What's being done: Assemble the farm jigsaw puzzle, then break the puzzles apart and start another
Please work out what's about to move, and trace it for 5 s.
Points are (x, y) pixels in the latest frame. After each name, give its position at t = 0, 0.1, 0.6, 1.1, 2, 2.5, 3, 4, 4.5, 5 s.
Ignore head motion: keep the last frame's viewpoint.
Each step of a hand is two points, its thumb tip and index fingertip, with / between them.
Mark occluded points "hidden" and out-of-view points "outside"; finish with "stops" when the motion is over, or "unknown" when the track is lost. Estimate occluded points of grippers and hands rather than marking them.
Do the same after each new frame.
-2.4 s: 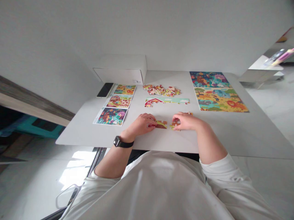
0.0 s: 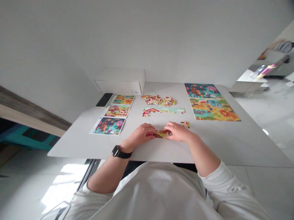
yellow-green patterned puzzle piece: hidden hidden hidden hidden (175, 102) (178, 102) (181, 102) hidden hidden hidden
left hand: (155, 136)/(157, 135) (155, 136)/(157, 135) (156, 137)/(159, 134) (150, 106)/(151, 111) (155, 114)/(157, 111) (155, 115)/(158, 112) (156, 116)/(159, 113) (165, 104)/(165, 101) (164, 104)/(167, 102) (164, 102)/(164, 100)
right hand: (167, 138)/(164, 134) (167, 138)/(165, 134) (169, 137)/(165, 134) (172, 119)/(170, 117) (174, 104)/(175, 99) unknown

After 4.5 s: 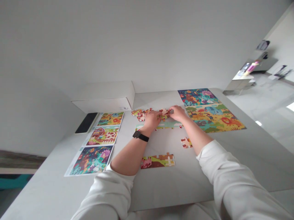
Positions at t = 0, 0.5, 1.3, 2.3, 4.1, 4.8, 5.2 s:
green and yellow puzzle edge piece: hidden hidden hidden (164, 115) (170, 117) (178, 129) (179, 129)
right hand: (168, 114)/(168, 112) (165, 117)/(165, 112) (168, 113)/(164, 109) (166, 118)/(167, 113) (172, 120)/(172, 111) (182, 127)/(182, 127) (182, 127)/(182, 125)

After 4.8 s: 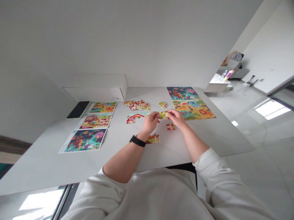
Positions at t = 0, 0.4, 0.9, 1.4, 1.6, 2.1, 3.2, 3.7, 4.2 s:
green and yellow puzzle edge piece: (163, 115) (164, 115) (162, 118) (168, 118) stops
left hand: (160, 115)/(160, 116) (159, 116)/(160, 114) (159, 115)/(157, 119) (164, 124)/(165, 121) (169, 130)/(171, 125) (170, 131)/(171, 124) (167, 129)/(168, 123) (168, 131)/(167, 124) (169, 130)/(167, 127)
right hand: (166, 114)/(167, 115) (167, 114)/(167, 114) (165, 118)/(165, 116) (171, 117)/(171, 117) (170, 118)/(170, 117) (170, 116)/(169, 116) (172, 116)/(168, 116) (173, 119)/(169, 117) (174, 130)/(172, 126)

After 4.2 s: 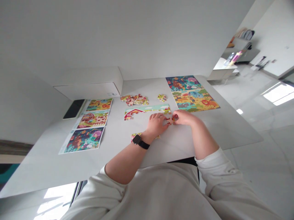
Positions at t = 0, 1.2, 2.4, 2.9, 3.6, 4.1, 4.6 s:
right hand: (174, 124)/(173, 120) (171, 119)/(170, 116) (172, 119)/(170, 116) (172, 119)/(170, 116) (172, 120)/(170, 117) (174, 125)/(172, 121) (174, 127)/(173, 123)

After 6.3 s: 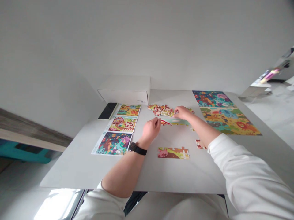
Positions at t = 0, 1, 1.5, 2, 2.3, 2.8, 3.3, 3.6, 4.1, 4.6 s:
fence-pattern puzzle corner piece: hidden hidden (173, 110) (165, 112) (176, 113) (199, 137) (195, 137) (195, 135) (212, 145) (207, 152)
left hand: (160, 120)/(158, 127) (161, 122)/(161, 127) (161, 122)/(162, 126) (162, 122)/(162, 126) (163, 122)/(163, 125) (184, 132)/(182, 129) (190, 137)/(183, 137) (191, 136)/(183, 136) (193, 147)/(195, 140) (198, 157)/(205, 152)
right hand: (173, 116)/(174, 113) (175, 111)/(175, 108) (171, 114)/(169, 108) (167, 113)/(167, 110) (176, 112)/(180, 111) (199, 131)/(198, 129) (200, 129)/(195, 129) (195, 133)/(196, 131) (210, 141)/(211, 137) (205, 149)/(205, 148)

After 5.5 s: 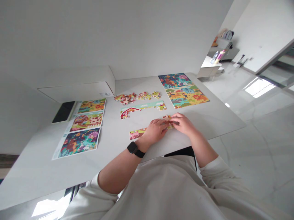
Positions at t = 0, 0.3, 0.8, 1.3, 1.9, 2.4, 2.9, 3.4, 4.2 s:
brown and white fence puzzle piece: hidden hidden hidden hidden hidden hidden (137, 98) (145, 108) (159, 117)
left hand: (166, 130)/(170, 126) (164, 129)/(169, 125) (153, 129)/(154, 123) (153, 134)/(154, 129) (118, 100)/(126, 115) (105, 101)/(117, 114) (107, 100)/(117, 113) (145, 109)/(141, 110) (154, 119)/(153, 122)
right hand: (172, 123)/(168, 122) (171, 124)/(168, 124) (172, 126)/(170, 124) (172, 124)/(169, 121) (151, 101)/(149, 100) (140, 101)/(138, 97) (138, 98)/(135, 98) (145, 108)/(142, 101) (158, 116)/(157, 115)

